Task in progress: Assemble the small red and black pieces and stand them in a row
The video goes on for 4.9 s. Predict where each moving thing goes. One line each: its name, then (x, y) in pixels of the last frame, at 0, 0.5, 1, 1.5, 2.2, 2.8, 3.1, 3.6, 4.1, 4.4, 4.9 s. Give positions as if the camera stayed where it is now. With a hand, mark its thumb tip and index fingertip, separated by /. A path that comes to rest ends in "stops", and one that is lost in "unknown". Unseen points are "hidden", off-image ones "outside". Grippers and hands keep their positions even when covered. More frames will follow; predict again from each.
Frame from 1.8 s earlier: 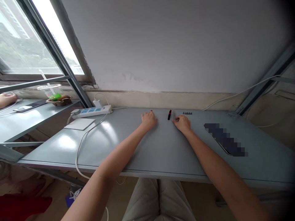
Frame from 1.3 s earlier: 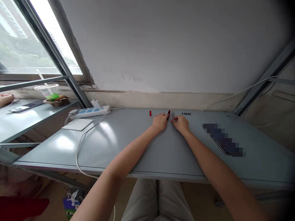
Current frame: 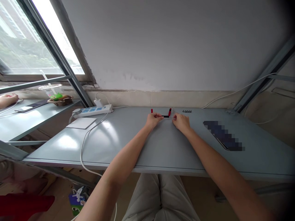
small black stick piece: (166, 117) (167, 118) (167, 118) (161, 114) (155, 112) stops
small red stick piece: (170, 114) (170, 114) (170, 114) (170, 114) (170, 114) (170, 114) (170, 114) (169, 114) (163, 117) stops
left hand: (164, 117)/(162, 118) (165, 119)/(162, 119) (166, 119)/(163, 119) (147, 112)/(148, 113) (148, 114)/(149, 114) (150, 113)/(151, 113) (166, 119)/(167, 112) (168, 116)/(168, 114) (161, 117)/(161, 117) stops
right hand: (174, 120)/(174, 119) (172, 119)/(171, 117) (170, 120)/(169, 118) (160, 118)/(161, 118) (156, 116)/(156, 116) (160, 118)/(161, 116) (175, 120)/(174, 118) (172, 122)/(172, 118) (171, 121)/(171, 117) (172, 121)/(171, 119) (174, 115)/(174, 115)

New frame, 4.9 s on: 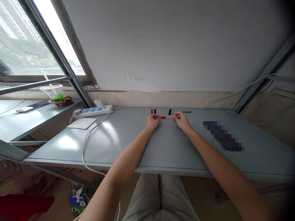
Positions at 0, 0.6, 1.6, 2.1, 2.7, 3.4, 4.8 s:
small red stick piece: (163, 117) (166, 117) (168, 119) (168, 116) (159, 112) stops
left hand: (160, 118)/(160, 118) (164, 118)/(163, 118) (166, 119)/(165, 119) (157, 111)/(157, 112) (152, 111)/(153, 113) (157, 112)/(158, 112) (164, 116)/(163, 116)
right hand: (174, 115)/(173, 116) (173, 115)/(173, 117) (172, 120)/(170, 119) (168, 120)/(168, 119) (159, 116)/(159, 116) (164, 118)/(164, 116) (171, 119)/(171, 116)

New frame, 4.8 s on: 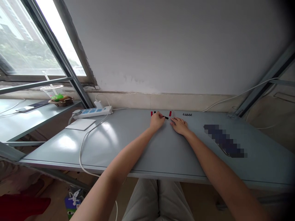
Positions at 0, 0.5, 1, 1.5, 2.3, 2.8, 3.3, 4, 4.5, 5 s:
left hand: (164, 118)/(163, 118) (162, 121)/(161, 121) (162, 119)/(160, 120) (166, 120)/(164, 121) (165, 120)/(164, 120) (157, 116)/(158, 116) (156, 116)/(156, 116) (159, 119)/(160, 119) (162, 123)/(163, 125) (163, 123)/(164, 125)
right hand: (171, 122)/(171, 119) (171, 121)/(170, 120) (175, 116)/(175, 117) (172, 116)/(173, 118) (170, 125)/(167, 123) (165, 120)/(166, 120) (162, 118)/(162, 118) (166, 119)/(166, 120) (171, 118)/(174, 116) (169, 118)/(170, 118)

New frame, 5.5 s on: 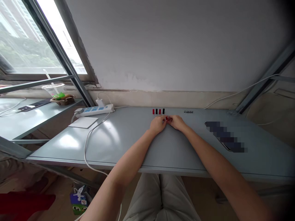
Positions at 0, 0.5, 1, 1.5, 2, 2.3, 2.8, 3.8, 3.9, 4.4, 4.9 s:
small red stick piece: (168, 119) (165, 118) (168, 117) (169, 117) (169, 111) stops
left hand: (166, 121)/(168, 116) (163, 118)/(164, 117) (166, 118)/(167, 117) (164, 116)/(164, 115) (159, 115)/(160, 115) (159, 116)/(160, 117) (162, 122)/(161, 124) stops
right hand: (167, 121)/(168, 122) (171, 120)/(170, 119) (170, 119)/(169, 117) (170, 120)/(170, 119) (167, 115)/(167, 115) (166, 116)/(167, 115) (170, 121)/(169, 118) stops

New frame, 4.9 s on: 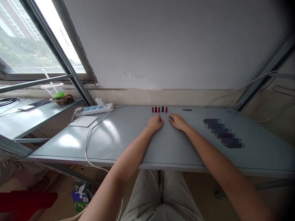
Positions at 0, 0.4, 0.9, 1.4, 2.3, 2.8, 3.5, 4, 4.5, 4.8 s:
small red stick piece: (166, 110) (166, 110) (166, 110) (166, 110) (167, 116) (164, 113) (166, 117) (173, 110) stops
left hand: (162, 120)/(161, 122) (162, 120)/(161, 122) (162, 120)/(160, 122) (162, 120)/(161, 122) (164, 116)/(165, 115) (161, 112)/(161, 113) (166, 118)/(166, 118) (165, 119)/(165, 121) stops
right hand: (169, 119)/(168, 116) (169, 119)/(168, 116) (165, 115)/(167, 113) (165, 113)/(165, 113) (169, 118)/(169, 118) (171, 117)/(171, 117) (166, 120)/(166, 121) (171, 113)/(173, 113) (171, 110)/(171, 110) (170, 110)/(171, 110)

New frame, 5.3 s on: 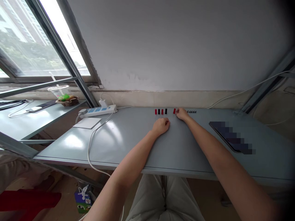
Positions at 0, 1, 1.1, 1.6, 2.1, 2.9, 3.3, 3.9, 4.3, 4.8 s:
small black stick piece: (166, 111) (166, 111) (166, 111) (166, 112) (169, 117) (168, 117) (168, 113) (166, 114) (164, 113) (167, 118)
left hand: (169, 123)/(169, 125) (163, 121)/(164, 123) (163, 121)/(164, 123) (163, 121)/(164, 122) (167, 116)/(167, 114) (164, 113)/(164, 122) (164, 112)/(166, 116) (164, 112)/(165, 115) (161, 111)/(162, 113) (168, 116)/(167, 117)
right hand: (177, 113)/(176, 113) (168, 118)/(169, 116) (166, 118)/(167, 115) (167, 116)/(167, 116) (170, 120)/(170, 120) (174, 118)/(172, 119) (173, 111)/(171, 117) (171, 115)/(170, 115) (171, 119)/(171, 118) (169, 119)/(168, 119)

